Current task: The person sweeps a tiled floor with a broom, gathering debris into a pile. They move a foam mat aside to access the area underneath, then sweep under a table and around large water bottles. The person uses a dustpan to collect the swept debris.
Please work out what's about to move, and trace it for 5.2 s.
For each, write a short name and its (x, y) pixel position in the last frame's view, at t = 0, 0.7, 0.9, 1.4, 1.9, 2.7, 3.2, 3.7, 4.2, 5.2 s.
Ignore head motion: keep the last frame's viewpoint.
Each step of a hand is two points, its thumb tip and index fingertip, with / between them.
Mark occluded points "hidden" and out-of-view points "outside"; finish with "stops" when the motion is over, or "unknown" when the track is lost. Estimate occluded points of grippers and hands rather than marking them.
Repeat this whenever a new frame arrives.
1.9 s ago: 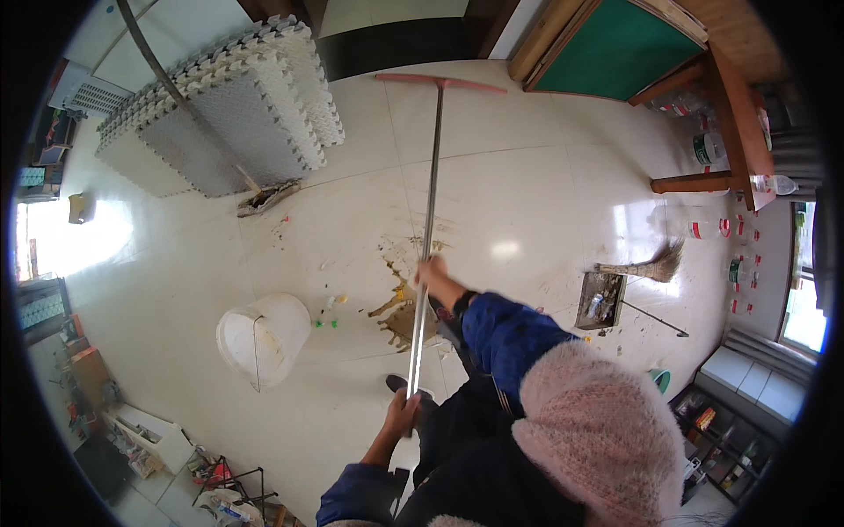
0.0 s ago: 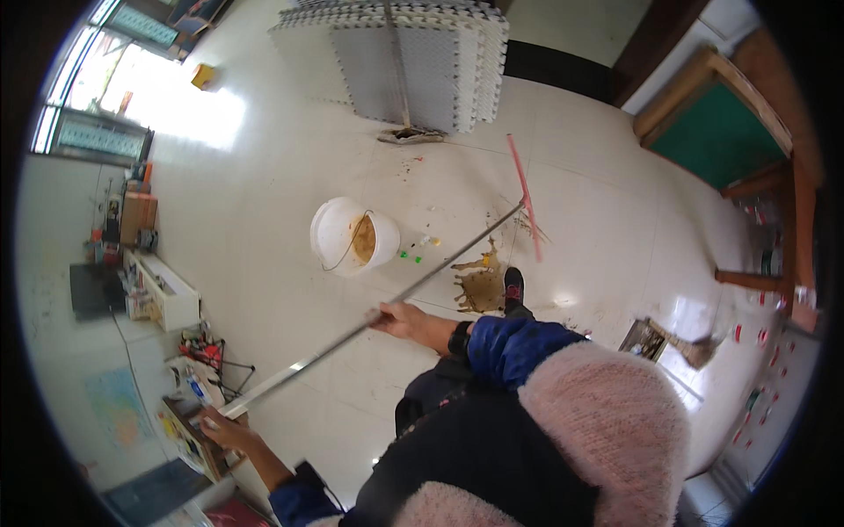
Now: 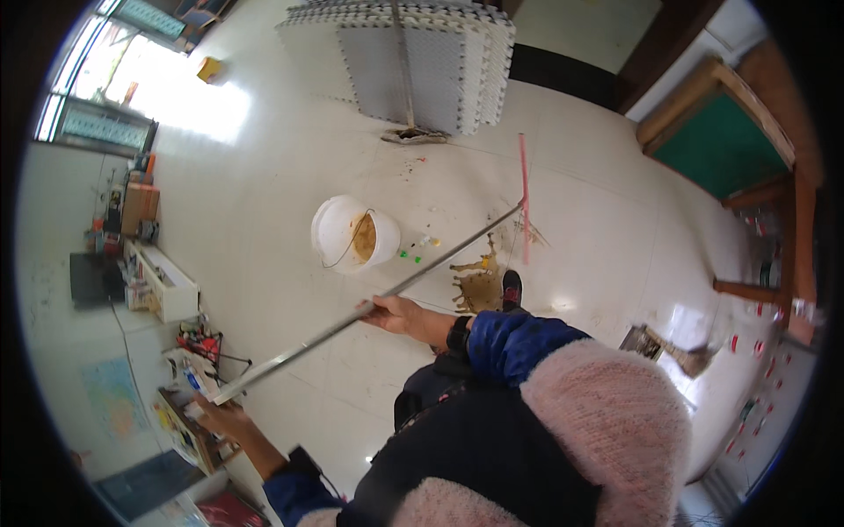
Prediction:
pink floor squeegee with metal handle: (415, 278) (332, 166) (311, 112) (319, 24) outside outside stops
mop with dark wooden handle: (405, 69) (405, 69) (405, 69) (405, 69) (405, 69) (399, 21) (378, 19) (370, 13) (393, 9) (393, 9)
small gray foam mat: (402, 79) (402, 79) (402, 79) (402, 79) (402, 79) (402, 79) (443, 55) (528, 80) (597, 102) (715, 164)
large white foam mat: (471, 79) (471, 79) (471, 79) (471, 79) (471, 79) (431, 48) (428, 32) (490, 54) (588, 91) (695, 133)
left hand: (210, 390)/(214, 393) (218, 101)/(225, 119) (230, 41)/(232, 53) outside outside outside outside outside/(367, 2) (495, 16)/(488, 21) (652, 67)/(649, 71)
right hand: (375, 300)/(371, 300) (443, 166)/(438, 174) (467, 103)/(463, 107) (460, 10)/(463, 12) (440, 10)/(445, 4) (431, 14)/(430, 10) (463, 1)/outside (590, 38)/(587, 32) (668, 79)/(666, 74) (755, 162)/(754, 157)

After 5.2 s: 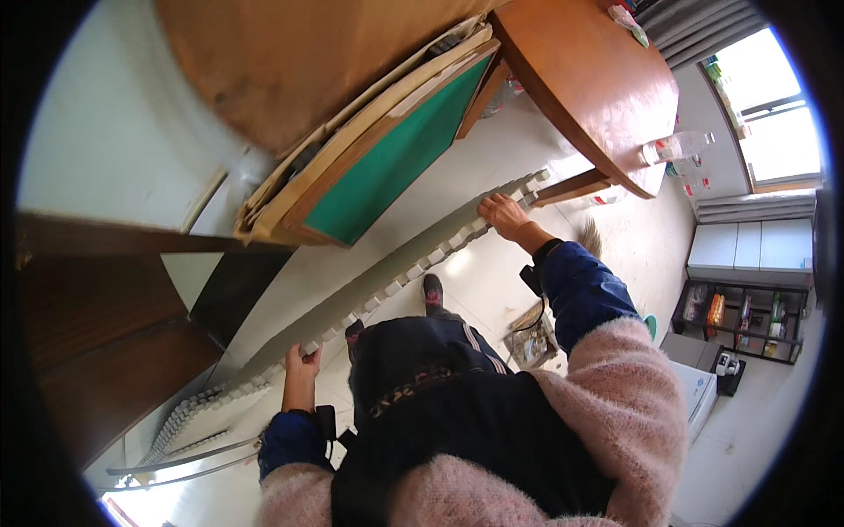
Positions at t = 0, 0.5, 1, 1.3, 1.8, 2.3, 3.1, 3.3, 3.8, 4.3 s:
small gray foam mat: (448, 248) (474, 165) (477, 152) (483, 159) (501, 178) (487, 184) (441, 171) (442, 176) (446, 160) (458, 128)
large white foam mat: (396, 270) (425, 198) (440, 171) (429, 188) (423, 167) (362, 251) stops
left hand: (296, 342)/(300, 338) (352, 270)/(357, 265) (366, 226)/(378, 226) (385, 213)/(386, 211) (420, 149)/(426, 149) (430, 232)/(427, 237) (405, 350)/(403, 349) (414, 381)/(412, 378) (415, 369)/(412, 366) (392, 234)/(378, 235)
right hand: (494, 217)/(486, 213) (508, 116)/(504, 112) (500, 112)/(493, 104) (515, 121)/(510, 116) (531, 169)/(520, 153) (527, 176)/(517, 173) (446, 173)/(447, 152) (457, 172)/(459, 158) (441, 151)/(452, 159) (483, 121)/(484, 129)

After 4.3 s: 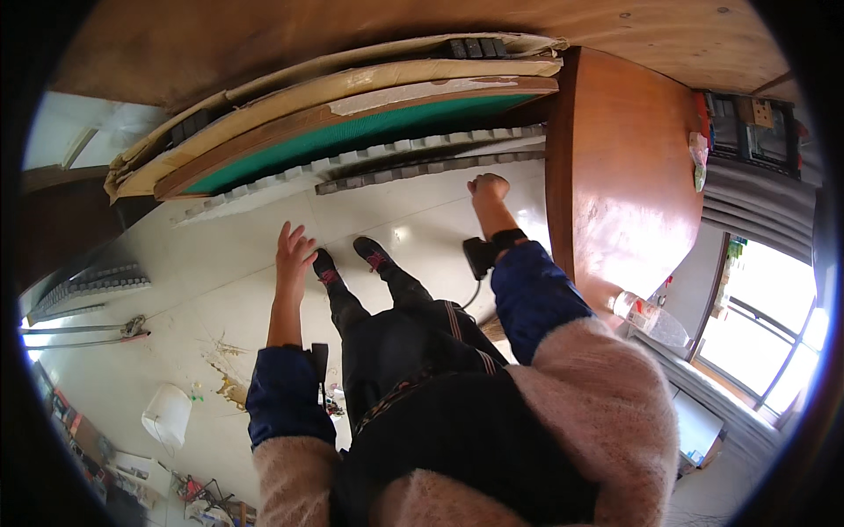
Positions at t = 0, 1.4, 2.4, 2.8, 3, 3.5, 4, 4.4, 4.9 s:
pink floor squeegee with metal handle: (79, 345) (79, 345) (79, 345) (79, 345) (79, 345) (55, 341) (63, 383) (61, 407) (58, 397)
mop with dark wooden handle: (79, 329) (79, 329) (79, 329) (79, 329) (79, 329) (54, 328) (72, 382) (67, 405) (63, 397)
left hand: (304, 238)/(292, 224) (341, 263)/(323, 244) (130, 454)/(130, 446) (110, 447)/(112, 442) (100, 440)/(101, 435) unknown
right hand: (483, 162)/(479, 169) (433, 208)/(431, 208) (92, 409)/(91, 403) (62, 410)/(59, 398) unknown

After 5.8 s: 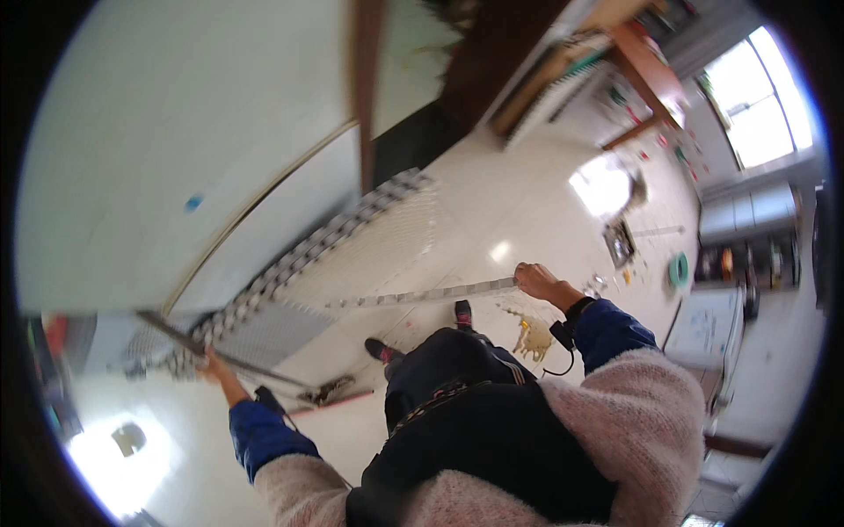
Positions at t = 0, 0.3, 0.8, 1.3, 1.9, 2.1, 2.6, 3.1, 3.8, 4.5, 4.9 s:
pink floor squeegee with metal handle: (231, 375) (237, 359) stops
large white foam mat: (429, 294) (534, 250) (611, 194) (604, 107) (569, 80) (569, 79) (537, 93) stops
stack of gray and white foam mats: (323, 270) (323, 270) (323, 270) (323, 270) (323, 270) (323, 270) (323, 270) (323, 270) (290, 246) (333, 219) (333, 218)
left hand: (206, 350)/(199, 367) (331, 285)/(319, 295) (516, 151)/(506, 148) (547, 83)/(540, 82) (567, 98)/(561, 99) (566, 101)/(560, 101) (538, 139)/(529, 139) (485, 237)/(472, 238) (260, 259)/(263, 293) (281, 270)/(276, 275) (287, 252)/(275, 242)
right hand: (517, 283)/(518, 281) (620, 244)/(621, 244) (658, 176)/(659, 179) (640, 98)/(643, 102) (580, 65)/(585, 65) (579, 60)/(579, 63) (557, 109)/(554, 110) (475, 167)/(456, 148) (387, 186)/(375, 166) (386, 178)/(393, 195) (387, 187)/(393, 190)

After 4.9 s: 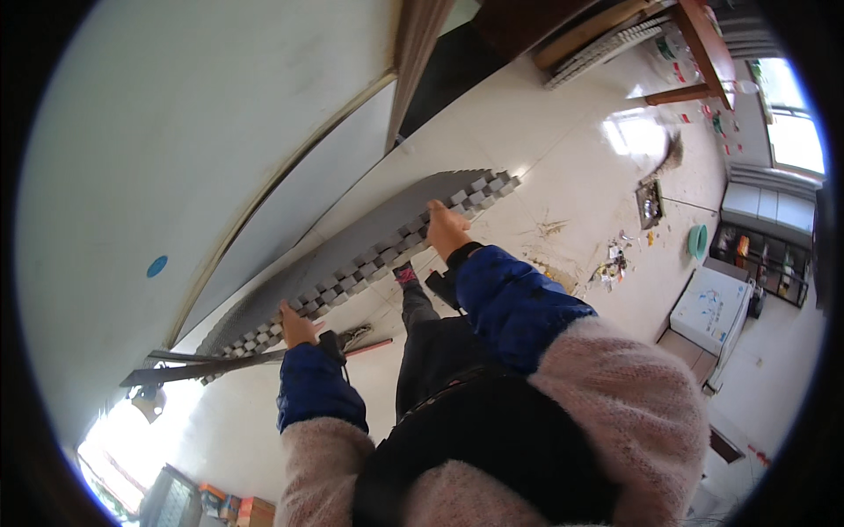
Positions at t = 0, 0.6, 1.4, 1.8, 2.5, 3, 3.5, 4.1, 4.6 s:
stack of gray and white foam mats: (363, 263) (384, 264) (515, 210) (545, 170) (634, 100) (646, 62) (650, 49) (663, 50) (663, 50)
left hand: (311, 312)/(292, 296) (319, 318)/(313, 300) (519, 232)/(508, 231) (537, 203)/(526, 181) (640, 108)/(630, 107) (647, 66)/(646, 70) (649, 45)/(656, 51) (671, 56)/(667, 59) (678, 100)/(673, 100)
right hand: (433, 218)/(439, 217) (472, 207)/(482, 221) (638, 167)/(637, 183) (659, 136)/(659, 149) (692, 76)/(692, 87) (682, 37)/(682, 45) (675, 29)/(674, 36) (679, 41)/(677, 43) (682, 61)/(679, 60)

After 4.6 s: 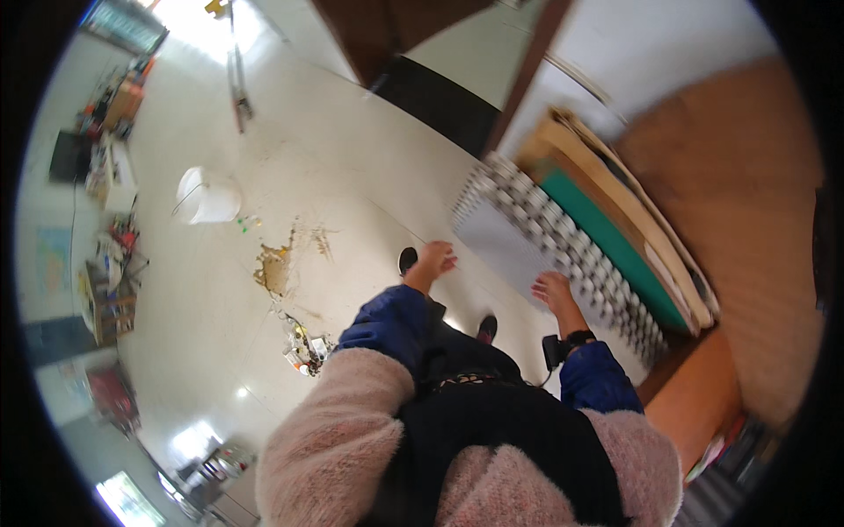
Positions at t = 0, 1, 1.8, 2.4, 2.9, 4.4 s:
pink floor squeegee with metal handle: (233, 72) (233, 72) (233, 72) (233, 72) (233, 72) (243, 20)
white plastic bucket: (207, 196) (207, 196) (207, 196) (193, 174) (170, 122) (167, 56)
left hand: (450, 244)/(448, 242) (210, 203)/(213, 203) (184, 162)/(188, 170) (174, 173)/(177, 174) (153, 117)/(156, 117) (172, 58)/(175, 58)
right hand: (541, 275)/(541, 274) (278, 59)/(283, 60) (210, 41)/(215, 40) (189, 62)/(195, 60) (238, 8)/(242, 10) (197, 13)/(197, 17)

